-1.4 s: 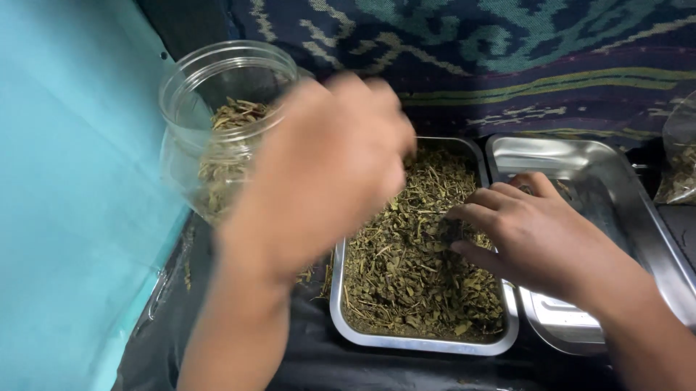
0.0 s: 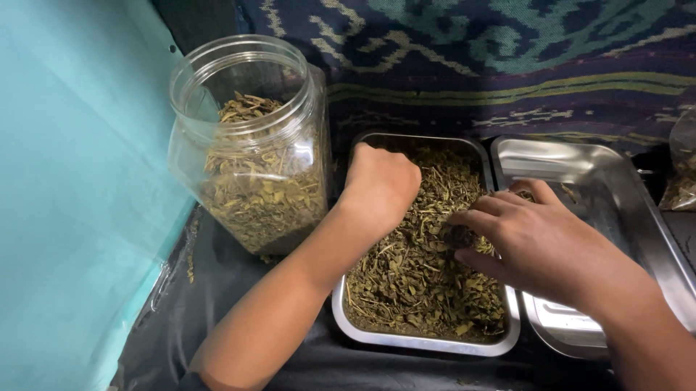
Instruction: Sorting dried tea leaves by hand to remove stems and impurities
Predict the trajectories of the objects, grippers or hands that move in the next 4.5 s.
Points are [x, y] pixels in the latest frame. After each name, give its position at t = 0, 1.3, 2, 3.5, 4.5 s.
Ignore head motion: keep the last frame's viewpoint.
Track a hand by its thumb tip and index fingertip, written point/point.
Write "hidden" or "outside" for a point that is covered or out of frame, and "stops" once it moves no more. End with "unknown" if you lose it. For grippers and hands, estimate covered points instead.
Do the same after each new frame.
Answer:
left hand: [392, 187]/[397, 195] [436, 188]/[426, 194] [271, 68]/[274, 75] [431, 204]/[404, 186] [425, 203]/[407, 176]
right hand: [459, 259]/[451, 221] [465, 257]/[471, 240] [467, 256]/[461, 229] [475, 220]/[483, 217] [478, 241]/[476, 242]

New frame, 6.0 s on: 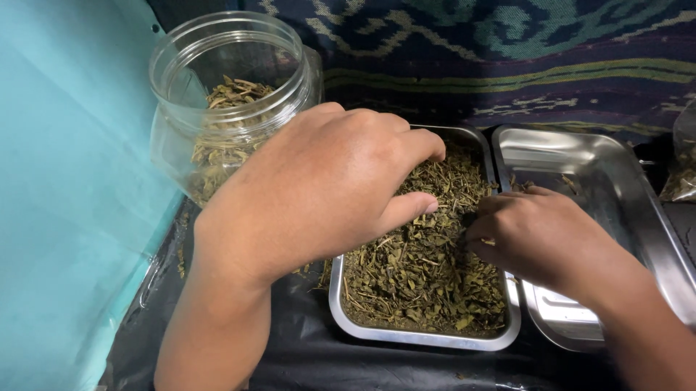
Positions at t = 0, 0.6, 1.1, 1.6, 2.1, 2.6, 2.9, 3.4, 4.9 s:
left hand: [431, 204]/[419, 169] [431, 205]/[419, 168] [430, 205]/[413, 173] [430, 207]/[419, 166] [429, 208]/[417, 169] [428, 207]/[412, 173] [430, 209]/[414, 173] [431, 211]/[413, 176] [427, 211]/[407, 177]
right hand: [477, 249]/[481, 252] [473, 249]/[475, 252] [478, 248]/[494, 253] [474, 245]/[488, 255] [487, 241]/[493, 240] [496, 238]/[508, 239] [496, 239]/[506, 239] [493, 240]/[502, 242] [486, 243]/[488, 240]

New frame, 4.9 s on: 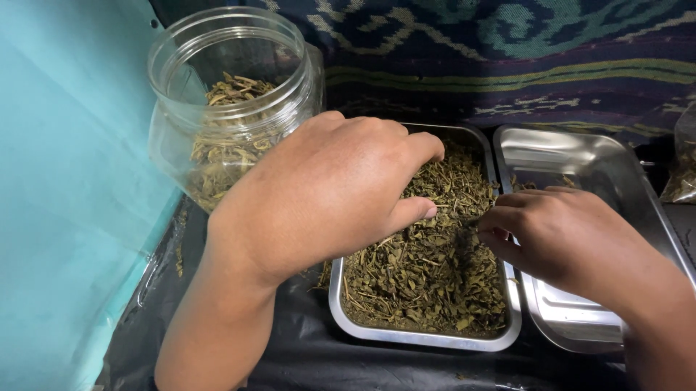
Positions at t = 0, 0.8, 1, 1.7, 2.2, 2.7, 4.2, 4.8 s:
left hand: [429, 210]/[409, 176] [430, 211]/[408, 176] [429, 211]/[410, 177] [432, 212]/[408, 177] [432, 213]/[410, 177] [433, 214]/[406, 184] [439, 220]/[411, 189] [463, 239]/[418, 239]
right hand: [487, 242]/[489, 239] [485, 243]/[488, 241] [484, 243]/[482, 238] [489, 250]/[497, 253] [508, 244]/[519, 237] [585, 210]/[591, 203] [488, 238]/[482, 228] [508, 219]/[514, 226]

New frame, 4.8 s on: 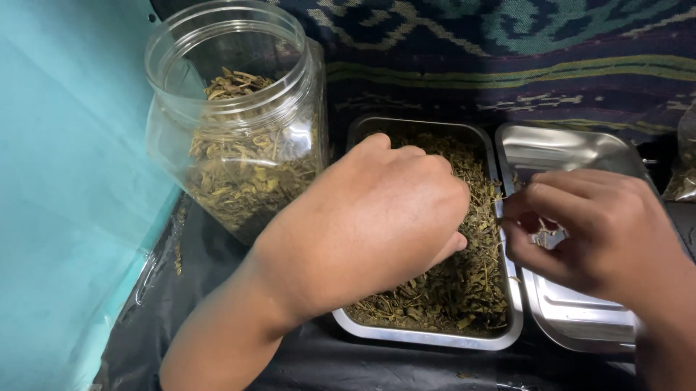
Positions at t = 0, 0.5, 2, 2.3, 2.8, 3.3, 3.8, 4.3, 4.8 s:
left hand: [463, 238]/[418, 237] [467, 208]/[462, 247] [464, 168]/[447, 171] [409, 181]/[417, 199] [416, 185]/[420, 203] [472, 206]/[453, 204] [474, 205]/[453, 203] [470, 202]/[449, 200] [471, 206]/[458, 195]
right hand: [509, 218]/[515, 224] [502, 231]/[513, 225] [478, 242]/[477, 219] [476, 243]/[475, 217] [476, 245]/[476, 219] [475, 241]/[482, 217] [477, 237]/[483, 214] [483, 225]/[499, 223] [486, 219]/[499, 216]

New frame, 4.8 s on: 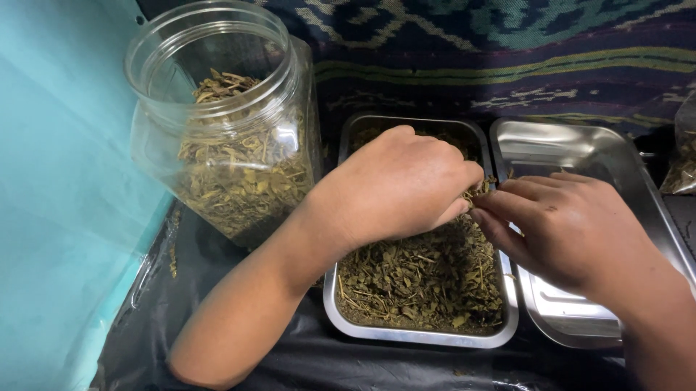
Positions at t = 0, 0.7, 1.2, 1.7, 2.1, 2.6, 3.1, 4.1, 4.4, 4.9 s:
left hand: [463, 203]/[451, 192] [465, 204]/[445, 199] [476, 201]/[452, 192] [474, 193]/[448, 190] [475, 192]/[451, 192] [474, 195]/[452, 192] [472, 193]/[449, 192] [469, 190]/[444, 191] [470, 192]/[447, 185] [485, 189]/[455, 185]
right hand: [479, 215]/[492, 213] [479, 219]/[483, 206] [479, 227]/[492, 218] [476, 229]/[491, 222] [475, 232]/[489, 222] [468, 240]/[479, 222] [466, 251]/[474, 230] [471, 255]/[481, 248] [472, 253]/[476, 240] [471, 253]/[475, 247]

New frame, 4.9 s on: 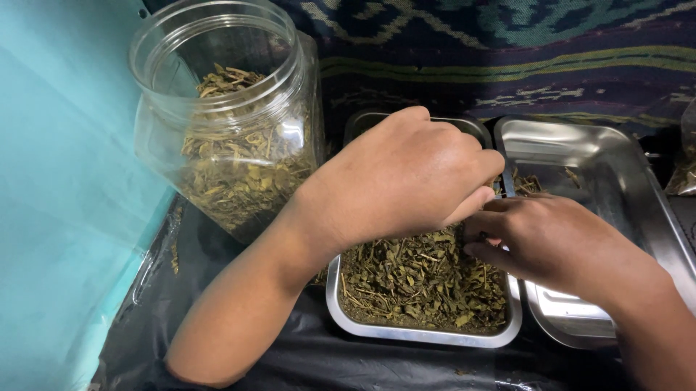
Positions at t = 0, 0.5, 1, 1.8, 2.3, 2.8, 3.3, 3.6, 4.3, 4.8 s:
olive dried tea leaf piece: hidden hidden hidden hidden hidden [434, 102] [274, 41] hidden hidden hidden
left hand: [490, 189]/[460, 185] [486, 181]/[455, 185] [465, 177]/[447, 193] [459, 175]/[439, 189] [457, 178]/[438, 189] [412, 105]/[412, 106] [252, 35]/[217, 87] [284, 40]/[264, 70] [428, 139]/[412, 110] [458, 190]/[428, 168]
right hand: [474, 253]/[478, 247] [473, 255]/[474, 243] [471, 252]/[472, 247] [471, 252]/[467, 246] [470, 250]/[462, 240] [471, 247]/[463, 237] [479, 239]/[467, 221] [488, 229]/[482, 216] [557, 200]/[551, 174] [478, 248]/[470, 232]

